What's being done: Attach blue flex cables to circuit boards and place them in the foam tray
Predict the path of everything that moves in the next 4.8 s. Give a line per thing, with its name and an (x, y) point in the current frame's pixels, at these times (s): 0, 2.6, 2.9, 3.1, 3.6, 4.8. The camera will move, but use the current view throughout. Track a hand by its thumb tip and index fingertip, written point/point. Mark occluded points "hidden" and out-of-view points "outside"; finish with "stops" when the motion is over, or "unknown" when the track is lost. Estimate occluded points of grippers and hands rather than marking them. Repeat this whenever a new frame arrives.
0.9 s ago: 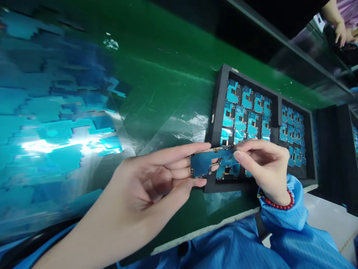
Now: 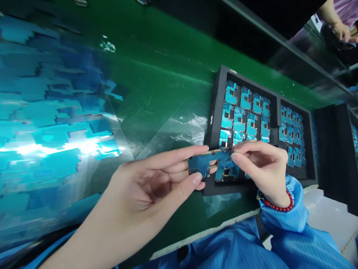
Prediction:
circuit board with blue film: (211, 162) (288, 158) (286, 156) stops
right hand: (231, 158)/(234, 157) (277, 166)/(275, 150) (283, 169)/(286, 152) (287, 163)/(284, 152) (289, 165)/(287, 150) (52, 125)/(64, 103)

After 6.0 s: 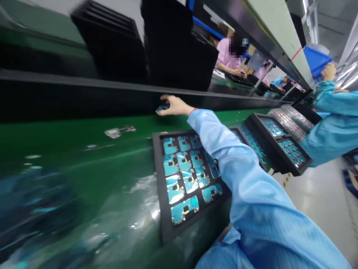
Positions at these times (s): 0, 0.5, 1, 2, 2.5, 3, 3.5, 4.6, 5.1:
circuit board with blue film: (163, 107) (242, 176) stops
circuit board with metal shields: (119, 132) (119, 132) (119, 132) (119, 132) (119, 132) (119, 132) (163, 126) (132, 221) (145, 218)
clear sheet of blue film pieces: hidden hidden hidden (107, 244) (71, 210) stops
blue flex film piece: hidden hidden hidden hidden (70, 244) (99, 220) hidden (148, 208) (148, 217)
right hand: (162, 113)/(164, 99) (236, 178)/(242, 169) (231, 176)/(233, 165) outside (81, 237)/(86, 222) (109, 210)/(132, 201) (164, 125)/(156, 111) (156, 221)/(134, 215) (168, 207)/(168, 201)

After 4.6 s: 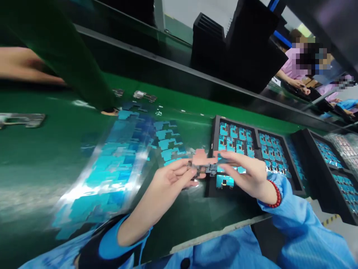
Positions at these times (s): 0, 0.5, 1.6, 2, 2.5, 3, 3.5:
circuit board with metal shields: (202, 164) (205, 168) (206, 174) stops
blue flex film piece: (222, 158) (209, 168) (205, 173) stops
left hand: (204, 167)/(202, 160) (198, 169)/(201, 158) (200, 181)/(204, 164) (202, 180)/(204, 165) (202, 180)/(203, 165) (202, 181)/(203, 165) (203, 175)/(201, 168)
right hand: (222, 170)/(216, 158) (222, 169)/(224, 164) (220, 169)/(220, 167) stops

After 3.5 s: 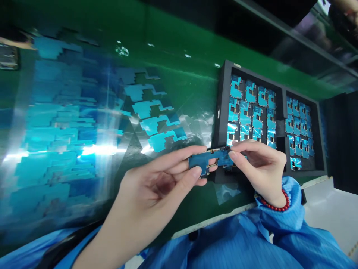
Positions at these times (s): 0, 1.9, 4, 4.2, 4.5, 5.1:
black foam tray of circuit boards: (274, 123) (274, 123) outside outside outside outside
circuit board with metal shields: (210, 161) (303, 162) hidden hidden hidden hidden
blue flex film piece: (209, 161) (303, 162) hidden hidden hidden hidden
right hand: (229, 153)/(231, 154) (312, 159)/(306, 160) outside outside outside outside

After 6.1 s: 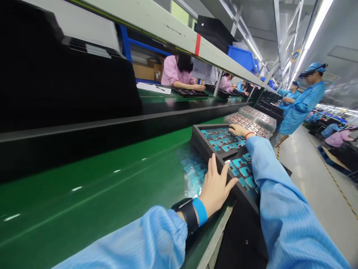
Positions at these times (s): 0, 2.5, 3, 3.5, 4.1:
empty black foam tray: (243, 239) (265, 260) (245, 250) (216, 234) (155, 235)
right hand: (229, 132)/(229, 129) outside unknown

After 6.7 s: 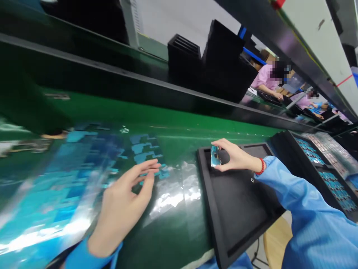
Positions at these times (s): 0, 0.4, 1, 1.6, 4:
circuit board with blue film: (215, 155) (211, 163) (205, 157) (200, 150) (200, 150)
left hand: (156, 173)/(157, 164) (155, 175)/(158, 167) (139, 168)/(147, 160) (111, 152)/(112, 149) unknown
right hand: (216, 167)/(210, 144) (213, 174)/(210, 160) (201, 163)/(190, 158) (145, 172)/(139, 161) unknown

